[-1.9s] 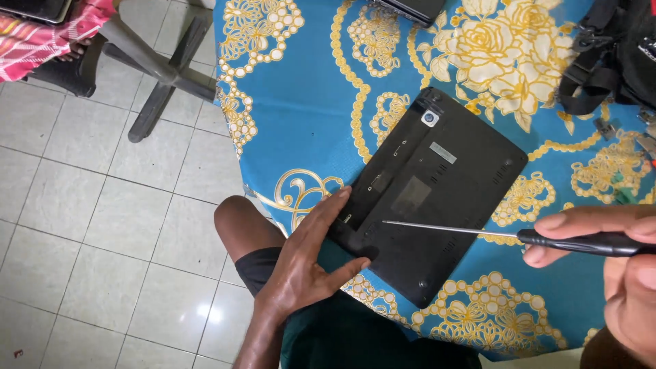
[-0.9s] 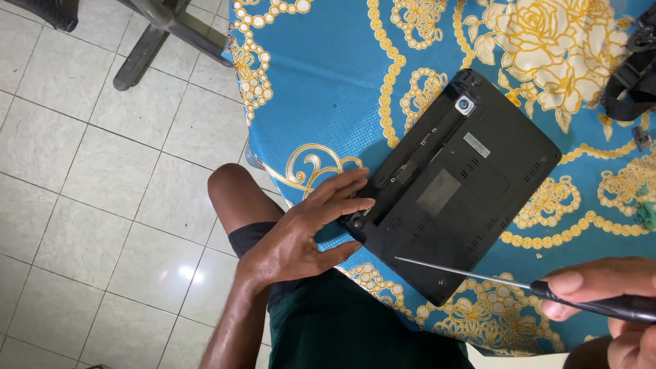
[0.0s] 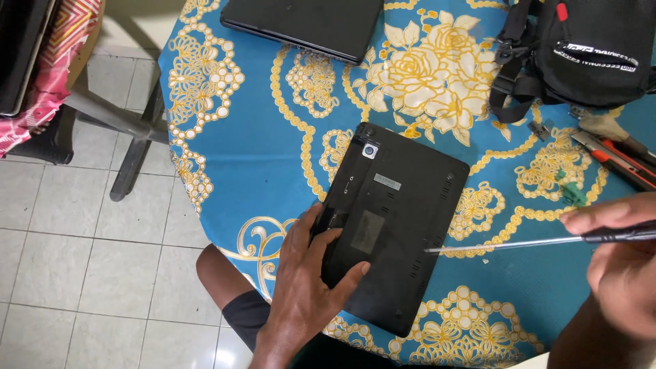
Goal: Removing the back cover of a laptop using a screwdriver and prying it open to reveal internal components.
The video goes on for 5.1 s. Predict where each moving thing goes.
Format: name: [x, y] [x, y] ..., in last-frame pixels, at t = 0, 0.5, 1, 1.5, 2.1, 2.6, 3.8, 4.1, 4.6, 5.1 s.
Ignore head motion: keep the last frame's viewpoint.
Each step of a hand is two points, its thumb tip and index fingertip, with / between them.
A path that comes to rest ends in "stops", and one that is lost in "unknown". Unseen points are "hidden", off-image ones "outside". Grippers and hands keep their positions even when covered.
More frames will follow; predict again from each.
black screwdriver with blue cap: [584, 238] [509, 184] [510, 181] [504, 175] [502, 170] [503, 167] [411, 162] [436, 139] [411, 112] [417, 138]
right hand: outside/[608, 219] [546, 183]/[574, 168] [552, 174]/[576, 160] [545, 163]/[564, 146] [545, 152]/[562, 134] [547, 150]/[564, 127] [474, 135]/[456, 127] [484, 94]/[431, 140] [456, 45]/[426, 95] [476, 63]/[459, 115]

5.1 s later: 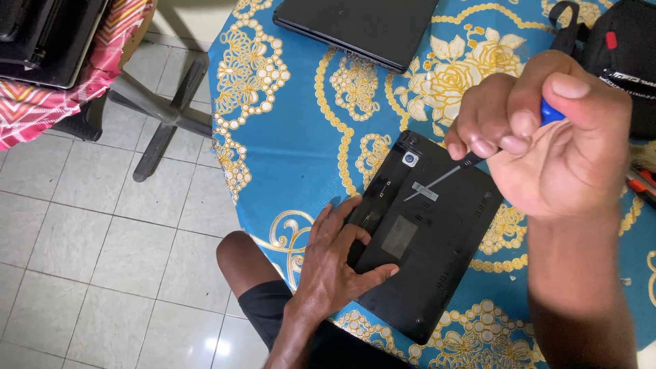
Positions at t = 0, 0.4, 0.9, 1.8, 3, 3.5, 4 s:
black screwdriver with blue cap: [482, 152] [482, 155] [530, 161] [536, 155] [513, 177] [517, 128] [522, 149]
left hand: [393, 268]/[373, 239] [394, 268]/[370, 241] [406, 225]/[404, 176] [532, 175]/[511, 166] [402, 219]/[398, 198] stops
right hand: [555, 87]/[529, 134] [562, 131]/[493, 141] [548, 112]/[486, 92] [516, 149]/[564, 125] [552, 148]/[499, 199] [581, 72]/[527, 135] [593, 107]/[536, 141]

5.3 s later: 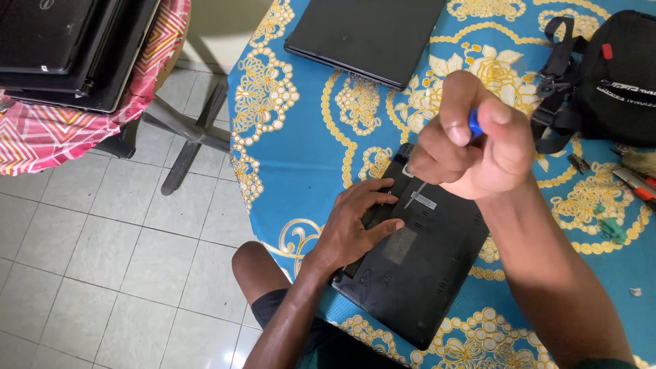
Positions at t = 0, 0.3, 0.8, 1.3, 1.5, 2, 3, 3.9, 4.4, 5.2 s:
black screwdriver with blue cap: [453, 152] [399, 216] [388, 235] [414, 187] [422, 173] [442, 177] [452, 180] [467, 174] [463, 178] [459, 193]
left hand: [401, 225]/[400, 200] [401, 225]/[403, 201] [377, 235]/[375, 228] [420, 200]/[435, 183] [438, 186]/[439, 171] [470, 182]/[451, 171] [478, 194]/[481, 160] [444, 188]/[465, 154] [440, 190]/[450, 169] [438, 187]/[453, 186]
right hand: [495, 111]/[463, 142] [396, 204]/[366, 239] [378, 229]/[379, 259] [412, 163]/[386, 213] [431, 136]/[384, 142] [459, 163]/[444, 127] [466, 180]/[467, 126] [496, 167]/[447, 124] [440, 186]/[421, 142] [505, 187]/[424, 150]

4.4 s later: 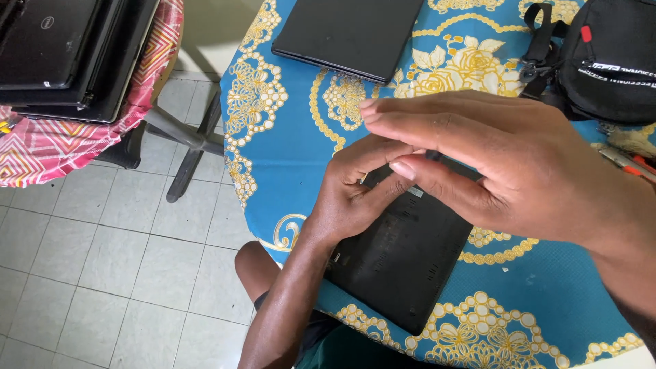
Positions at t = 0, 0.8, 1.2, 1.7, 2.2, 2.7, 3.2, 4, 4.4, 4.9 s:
black screwdriver with blue cap: [428, 156] [426, 170] [443, 165] [427, 156] [445, 156] [439, 164] [428, 176] [428, 177] [449, 165] [428, 170]
left hand: [414, 171]/[422, 150] [409, 168]/[426, 166] [423, 190]/[429, 169] [423, 186]/[442, 145] [447, 187]/[432, 169] [430, 184]/[448, 154] [443, 193]/[447, 163] [445, 191]/[455, 160] [433, 186]/[442, 160] [426, 193]/[440, 153]
right hand: [401, 162]/[378, 120] [465, 160]/[381, 128] [421, 169]/[381, 104] [443, 153]/[398, 134] [427, 160]/[434, 137] [459, 160]/[391, 130] [444, 163]/[417, 143] [440, 167]/[393, 139] [451, 165]/[400, 119] [445, 163]/[396, 137]

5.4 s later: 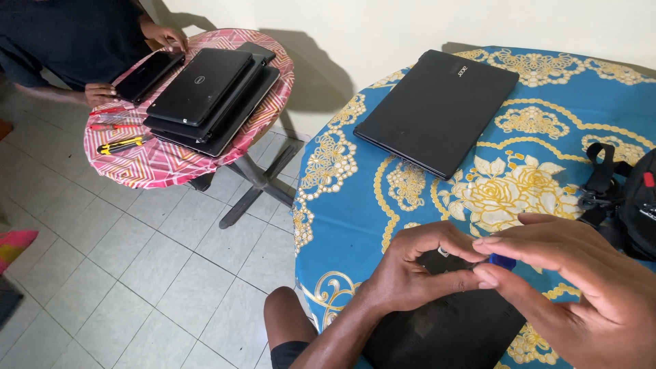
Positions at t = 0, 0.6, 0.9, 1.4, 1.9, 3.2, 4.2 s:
black screwdriver with blue cap: [494, 262] [485, 244] [474, 247] [452, 258] [438, 251] [455, 256] [467, 256]
left hand: [486, 283]/[484, 264] [477, 271]/[477, 250] [468, 270]/[484, 253] [479, 280]/[483, 253] [455, 276]/[427, 259] [484, 263]/[478, 232] [524, 267]/[495, 263]
right hand: [490, 265]/[487, 244] [481, 251]/[471, 226] [484, 249]/[454, 218] [455, 249]/[446, 237] [468, 250]/[445, 235] [443, 290]/[441, 290] [441, 283]/[433, 258]

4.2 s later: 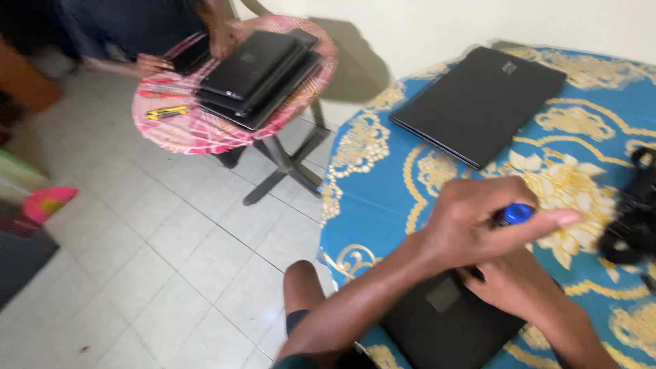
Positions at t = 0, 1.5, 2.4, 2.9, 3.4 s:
black screwdriver with blue cap: [505, 219] [353, 334] [357, 330] hidden hidden
black shoulder bag with red tag: [638, 210] [638, 210] [638, 210] outside outside
left hand: [564, 228]/[532, 228] [379, 337]/[376, 300] [380, 345]/[372, 291] [352, 300]/[364, 297] [359, 319]/[366, 297]
right hand: [463, 267]/[458, 243] [464, 279]/[461, 272] [465, 275]/[465, 261] outside outside

